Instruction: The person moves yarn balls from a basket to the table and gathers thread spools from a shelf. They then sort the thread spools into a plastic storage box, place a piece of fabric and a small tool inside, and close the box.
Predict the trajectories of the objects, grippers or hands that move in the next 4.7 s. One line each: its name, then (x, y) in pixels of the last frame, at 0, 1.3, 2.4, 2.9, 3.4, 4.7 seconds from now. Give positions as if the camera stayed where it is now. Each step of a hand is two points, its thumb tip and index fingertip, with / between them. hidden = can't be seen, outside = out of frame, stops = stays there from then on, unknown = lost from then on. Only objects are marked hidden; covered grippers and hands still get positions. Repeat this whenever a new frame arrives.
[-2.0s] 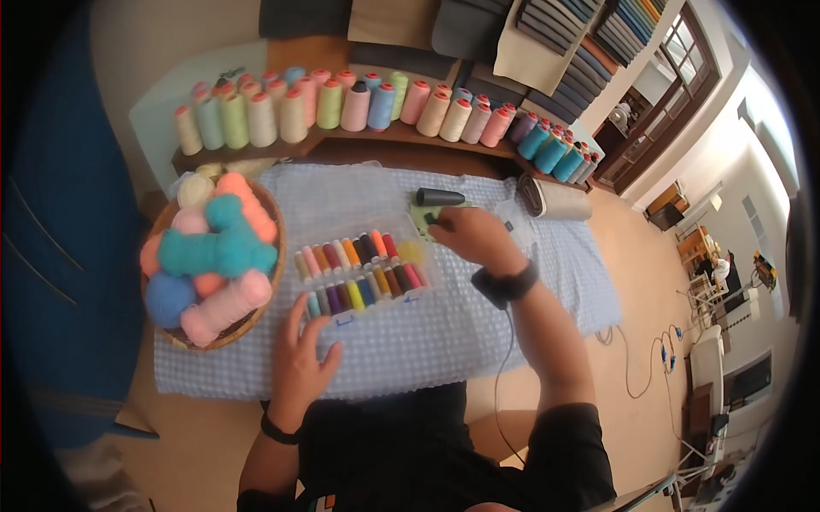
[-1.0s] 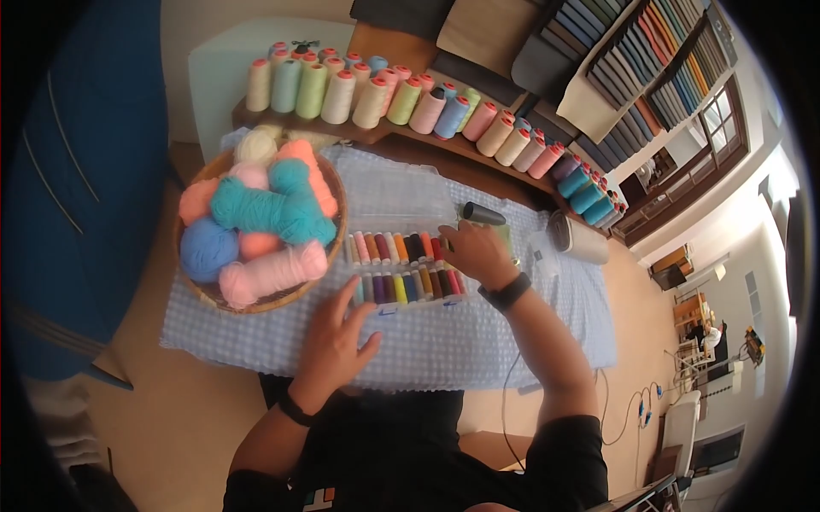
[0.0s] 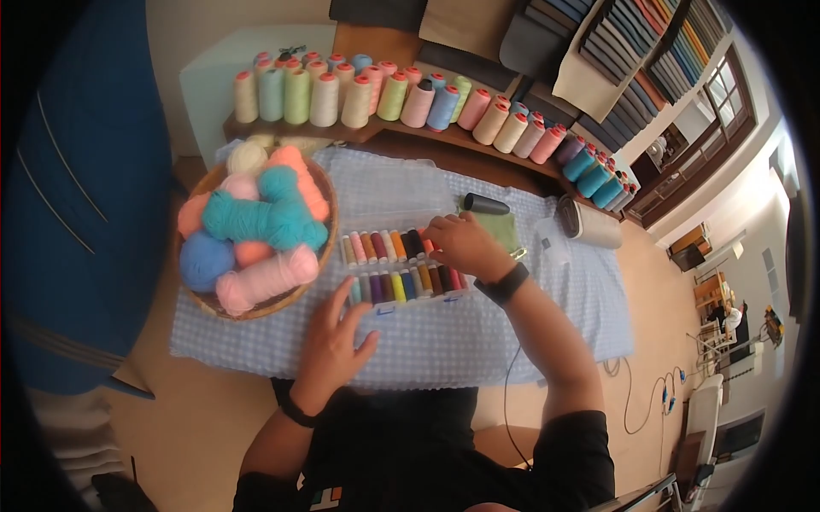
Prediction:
right hand: (432, 252)/(427, 238) (417, 263)/(415, 260) (464, 269)/(452, 262) (439, 277)/(427, 271) (481, 414)/(481, 377) (587, 337)/(577, 327)

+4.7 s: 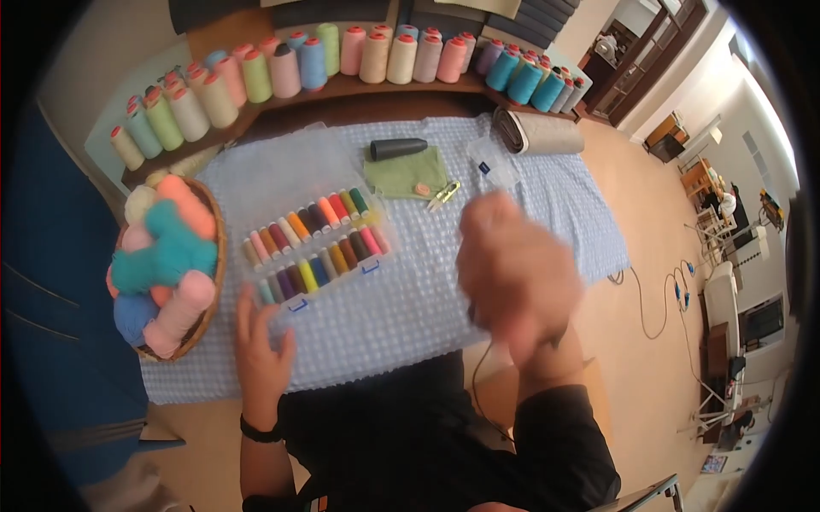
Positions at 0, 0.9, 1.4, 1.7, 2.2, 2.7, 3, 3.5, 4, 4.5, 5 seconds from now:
dark gray thread cone: (397, 148) (397, 148) (397, 148) (397, 148) (397, 148) (396, 149) (424, 142) (498, 187) stops
small pink sewing accessory: (422, 189) (422, 189) (420, 189) (419, 189) (490, 194) hidden hidden hidden hidden hidden hidden
yellow-green thread snips: (443, 196) (443, 196) (443, 196) (443, 196) (443, 196) (443, 196) (443, 196) (443, 196) (443, 199) (463, 208) (468, 209)
right hand: (479, 327)/(480, 299) (493, 187)/(504, 165) (430, 186)/(430, 176) (422, 191)/(422, 190) (485, 196)/(486, 186) (413, 156)/(406, 139) (434, 158)/(436, 140) (505, 204)/(510, 190) (457, 190)/(449, 182) (476, 212)/(474, 213) (455, 202)/(459, 192)

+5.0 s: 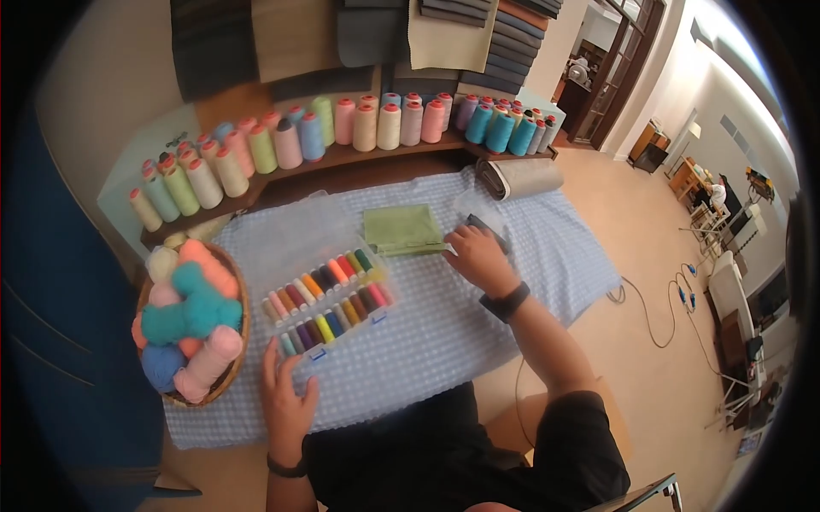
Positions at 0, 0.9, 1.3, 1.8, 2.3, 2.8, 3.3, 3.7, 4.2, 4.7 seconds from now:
green fabric piece: (401, 229) (411, 198) (333, 305) (324, 298) (328, 296) (320, 299) stops
left hand: (310, 380)/(297, 359) (307, 381)/(291, 361) (354, 381)/(321, 337) (280, 321)/(267, 296) (320, 335)/(296, 303) (336, 350)/(301, 323) (311, 366)/(292, 341) (310, 363)/(298, 345) (301, 371)/(281, 348) (320, 358)/(303, 336)
right hand: (447, 253)/(450, 244) (431, 206)/(432, 204) (362, 321)/(364, 313) (364, 260)/(363, 269) (374, 277)/(373, 256) (368, 314)/(369, 287) (370, 335)/(359, 305) (374, 330)/(368, 302) stops

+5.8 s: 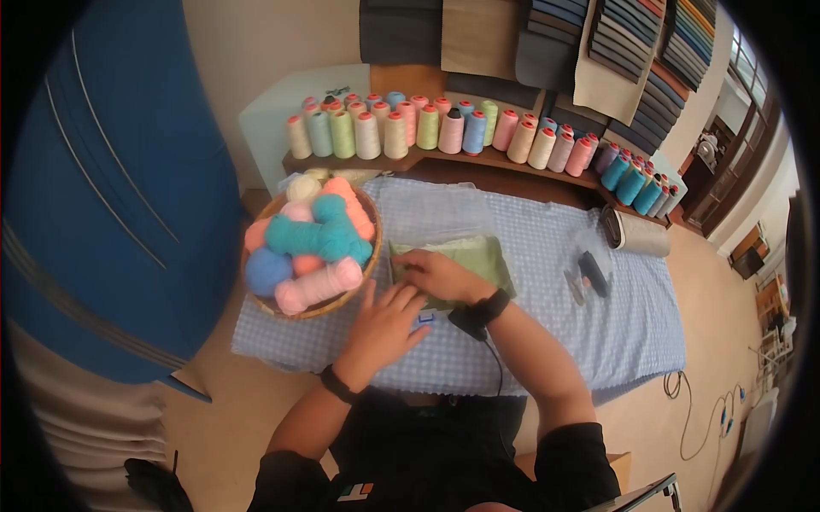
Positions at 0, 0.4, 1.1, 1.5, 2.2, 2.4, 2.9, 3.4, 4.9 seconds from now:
dark gray thread cone: (593, 274) (593, 274) (593, 274) (593, 274) (593, 274) (593, 274) (592, 267) (591, 277) (630, 295)
green fabric piece: (459, 262) (467, 261) (466, 258) (441, 274) (451, 276) stops
left hand: (427, 329)/(424, 294) (429, 332)/(425, 298) (425, 334)/(424, 303) (420, 330)/(421, 306) (424, 341)/(432, 304) (424, 349)/(425, 308) stops
right hand: (409, 276)/(396, 261) (416, 276)/(407, 263) (405, 286)/(402, 276) (453, 271)/(450, 254) (483, 283)/(489, 267) (498, 315)/(506, 289) (583, 295)/(592, 272) (598, 296)/(603, 286) (591, 272)/(603, 254)

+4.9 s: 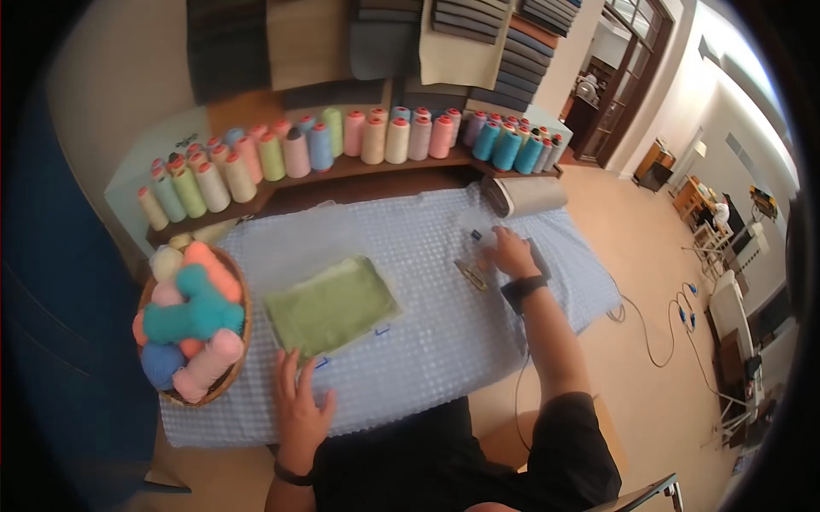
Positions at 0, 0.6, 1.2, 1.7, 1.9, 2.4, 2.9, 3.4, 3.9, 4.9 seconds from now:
clear plastic divider tray: (300, 246) (300, 246) (300, 246) (301, 247) (313, 237) (392, 212) (379, 272) (316, 318) (318, 319) (325, 319)
left hand: (329, 392)/(312, 361) (326, 390)/(303, 357) (323, 387)/(303, 357) (318, 388)/(311, 362) (314, 386)/(307, 362) (319, 387)/(307, 364) (325, 391)/(305, 366) (317, 391)/(278, 363) (311, 386)/(284, 360) (314, 386)/(297, 360)
right hand: (485, 250)/(494, 228) (487, 252)/(496, 229) (384, 232)/(386, 228) (365, 236)/(369, 237) (375, 225)/(378, 224) (449, 195)/(448, 186) (454, 244)/(444, 225) (401, 291)/(393, 273) (400, 294)/(393, 274) (405, 302)/(397, 281)

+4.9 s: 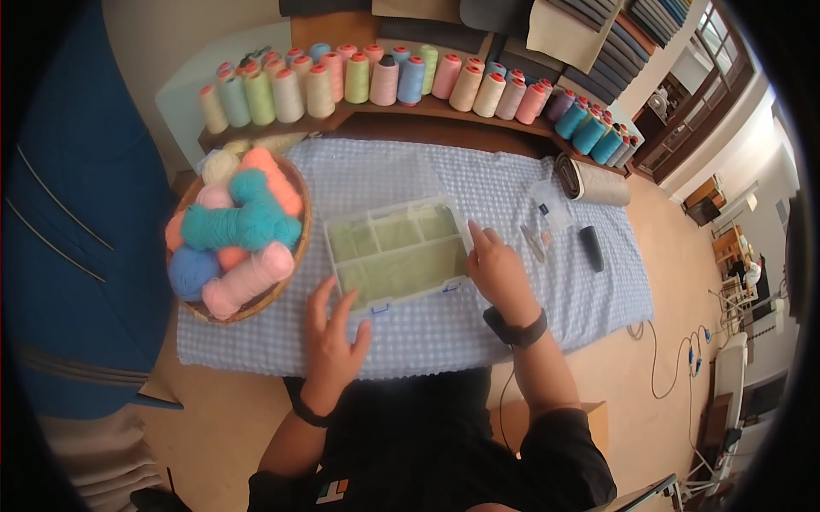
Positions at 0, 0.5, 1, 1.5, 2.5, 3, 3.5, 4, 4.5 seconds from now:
clear plastic divider tray: (397, 251) (397, 250) (393, 248) (393, 248) (420, 244) (420, 246) (417, 247) (428, 257) (428, 257)
left hand: (362, 322)/(352, 291) (365, 324)/(355, 288) (378, 330)/(375, 295) (378, 331)/(380, 300) (398, 289)/(381, 234) (407, 284)/(379, 226) (404, 279)/(376, 226) (379, 292)/(366, 249) (385, 266)/(366, 218)
right hand: (473, 254)/(469, 231) (450, 247)/(463, 209) (429, 251)/(445, 200) (430, 247)/(442, 201) (431, 251)/(439, 214) (431, 255)/(440, 211) (429, 255)/(439, 215) (527, 228)/(530, 219) (536, 249)/(542, 250)

